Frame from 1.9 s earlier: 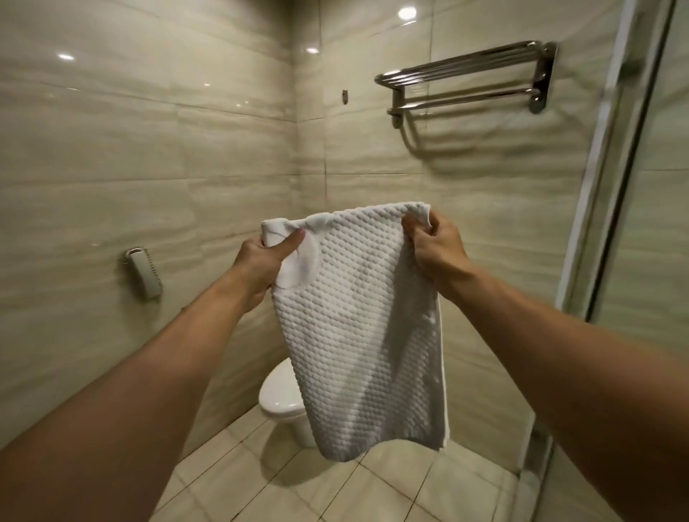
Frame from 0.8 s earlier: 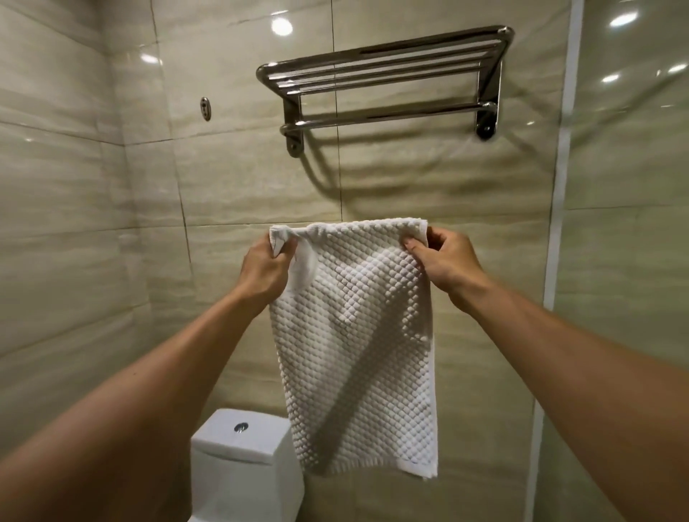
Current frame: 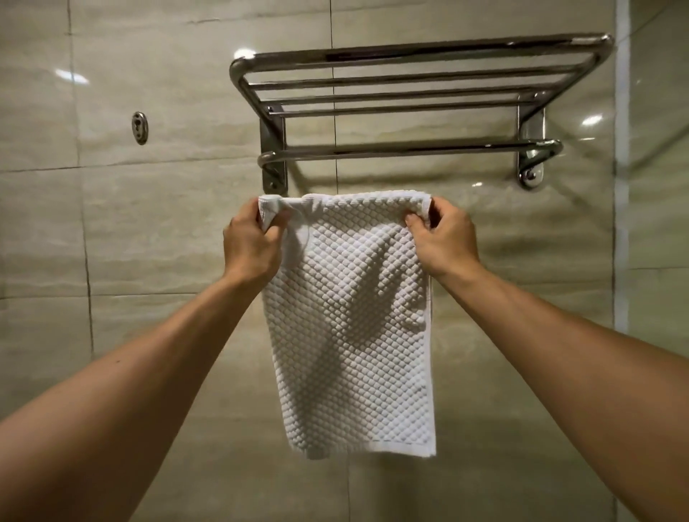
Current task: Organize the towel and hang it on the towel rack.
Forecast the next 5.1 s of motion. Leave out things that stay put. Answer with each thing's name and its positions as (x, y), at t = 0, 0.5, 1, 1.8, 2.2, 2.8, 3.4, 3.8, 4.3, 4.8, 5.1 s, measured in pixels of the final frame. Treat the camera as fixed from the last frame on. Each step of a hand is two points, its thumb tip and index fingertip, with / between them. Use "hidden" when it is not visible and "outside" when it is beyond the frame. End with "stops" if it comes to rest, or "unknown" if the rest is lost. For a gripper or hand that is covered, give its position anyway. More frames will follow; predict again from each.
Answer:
white textured hand towel: (350, 323) (320, 253) (331, 231) (324, 228) (319, 224) (316, 230) (317, 226) (322, 222) (305, 204) (314, 192) (310, 204)
left hand: (288, 206)/(283, 205) (272, 155)/(277, 150) (275, 124)/(262, 118) (328, 135)/(327, 142) (296, 177)/(277, 196) (282, 163)/(274, 128) (305, 159)/(292, 142) (304, 152)/(283, 140) (276, 157)/(283, 173) (275, 148)/(257, 123) (273, 146)/(269, 136)
right hand: (409, 215)/(408, 213) (383, 148)/(387, 147) (377, 125)/(387, 127) (333, 173)/(342, 136) (326, 168)/(344, 137) (337, 154)/(346, 131) (383, 154)/(417, 156) (376, 166)/(374, 171) (378, 140)/(378, 141) (378, 132)/(384, 113) (303, 172)/(324, 135)

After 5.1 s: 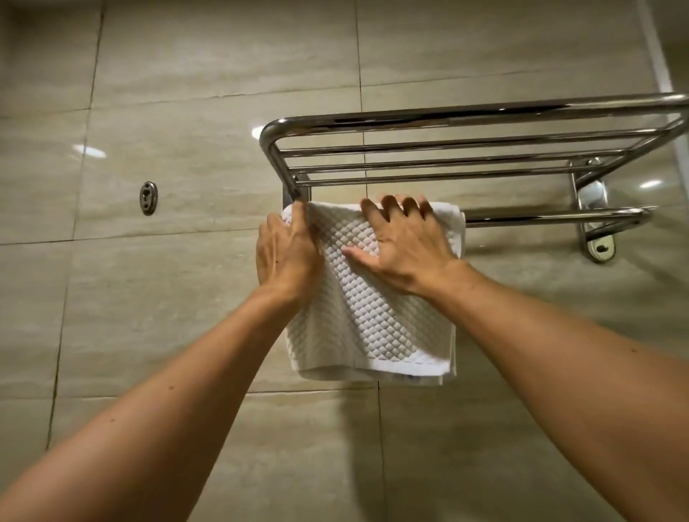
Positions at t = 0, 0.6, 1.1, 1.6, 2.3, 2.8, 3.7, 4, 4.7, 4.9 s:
white textured hand towel: (371, 299) (379, 292) (375, 294) (362, 295) (358, 295) (358, 295) (358, 295) hidden hidden hidden
left hand: (305, 218)/(299, 206) (355, 253)/(331, 195) (347, 285)/(318, 199) (346, 256)/(316, 198) (375, 314)/(363, 250) (445, 429)/(422, 384) unknown
right hand: (343, 248)/(364, 205) (358, 210)/(391, 219) (374, 264)/(392, 210) (353, 239)/(379, 221) (394, 270)/(409, 225) (543, 445)/(541, 404) unknown

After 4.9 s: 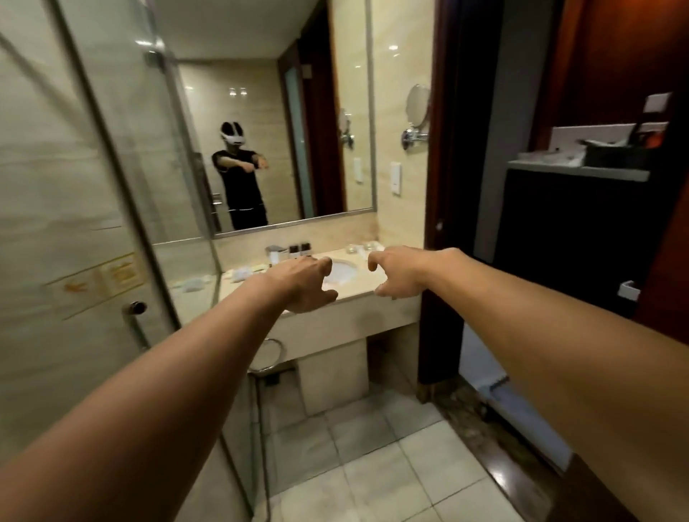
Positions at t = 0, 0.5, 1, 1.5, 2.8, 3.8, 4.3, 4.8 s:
left hand: (336, 292)/(325, 271) (413, 243)/(409, 231) (489, 220)/(488, 213) (564, 214)/(568, 208) outside outside outside outside
right hand: (376, 289)/(369, 267) (446, 244)/(447, 230) (515, 223)/(520, 213) (581, 222)/(590, 215) outside outside outside outside

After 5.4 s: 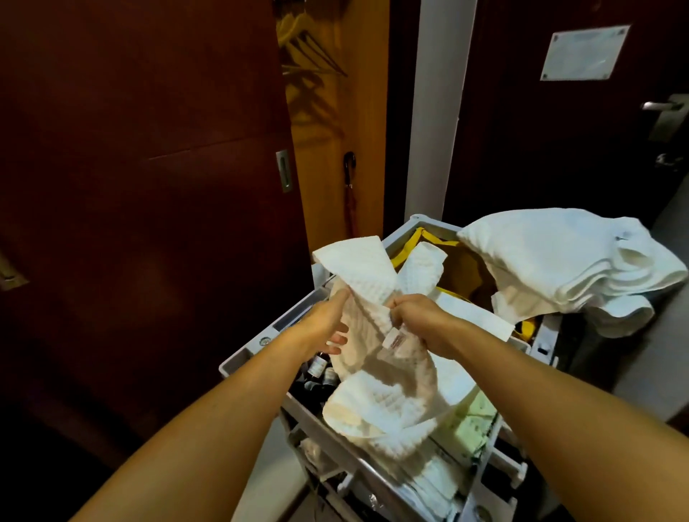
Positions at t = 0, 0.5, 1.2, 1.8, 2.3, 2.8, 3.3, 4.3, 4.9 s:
white textured hand towel: (393, 355) (388, 342) (391, 359) (391, 356) (387, 353) (388, 353) (386, 353) (392, 262) (410, 185)
left hand: (353, 289)/(349, 316) (292, 256)/(285, 242) (370, 285)/(347, 295) (351, 272)/(357, 289) (342, 281)/(337, 295) (340, 270)/(352, 282) (346, 282)/(340, 288) (263, 99)/(279, 102) outside
right hand: (399, 326)/(389, 325) (394, 356)/(392, 334) (377, 299)/(370, 296) (370, 259)/(362, 265) (361, 251)/(361, 255) (355, 250)/(355, 256) (354, 242)/(350, 245) (475, 43)/(464, 58) outside

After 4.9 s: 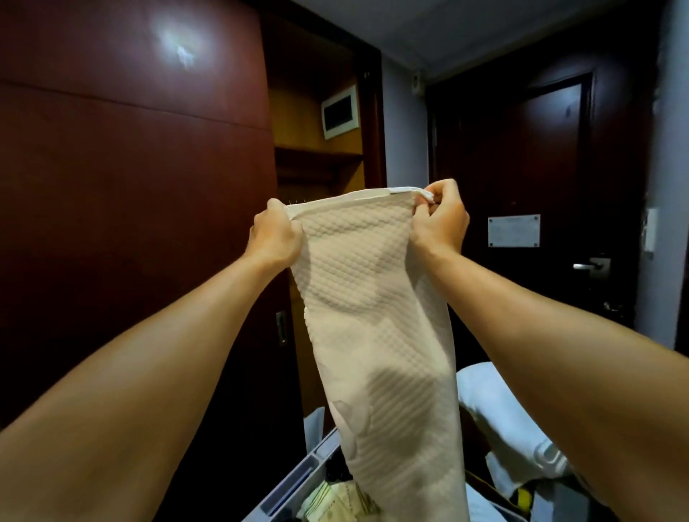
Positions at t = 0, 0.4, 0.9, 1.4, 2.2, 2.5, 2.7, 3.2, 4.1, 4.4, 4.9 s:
white textured hand towel: (382, 361) (382, 324) (368, 301) (346, 286) (337, 391) (337, 439) (338, 465) (340, 499) outside outside outside
left hand: (288, 218)/(284, 217) (272, 165)/(283, 162) (266, 148)/(283, 148) (247, 101)/(265, 96) (254, 237)/(268, 226) (261, 299)/(272, 284) (278, 315)/(289, 306) (299, 356)/(316, 348) (263, 497)/(268, 504) (288, 520)/(279, 503) outside
right hand: (427, 196)/(424, 199) (436, 142)/(427, 148) (426, 127)/(420, 139) (408, 100)/(405, 117) (401, 228)/(405, 257) (395, 285)/(392, 309) (399, 318)/(400, 335) (306, 370)/(313, 364) outside outside (368, 415)/(369, 409)

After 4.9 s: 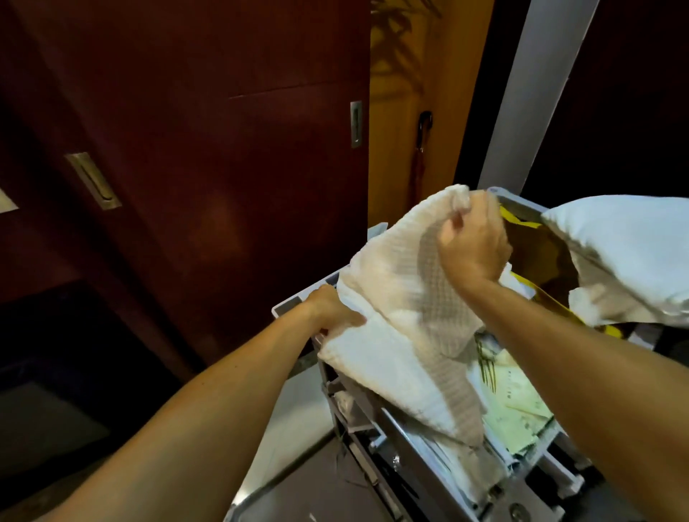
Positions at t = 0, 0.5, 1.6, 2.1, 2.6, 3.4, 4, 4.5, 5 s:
white textured hand towel: (407, 312) (422, 326) (414, 340) (427, 312) (419, 321) (443, 268) (431, 317) (418, 320) (432, 318)
left hand: (365, 319)/(345, 301) (375, 306)/(399, 286) (388, 371)/(387, 337) (409, 292)/(392, 291) (454, 321)/(436, 290) (407, 155)/(402, 151) (423, 223)/(424, 262) (434, 222)/(444, 261) (427, 297)/(425, 285)
right hand: (461, 217)/(463, 211) (404, 317)/(405, 308) (429, 376)/(420, 347) (486, 321)/(481, 305) (448, 311)/(446, 305) (545, 175)/(535, 192) (452, 253)/(449, 267) (430, 260)/(437, 261) (454, 247)/(465, 243)

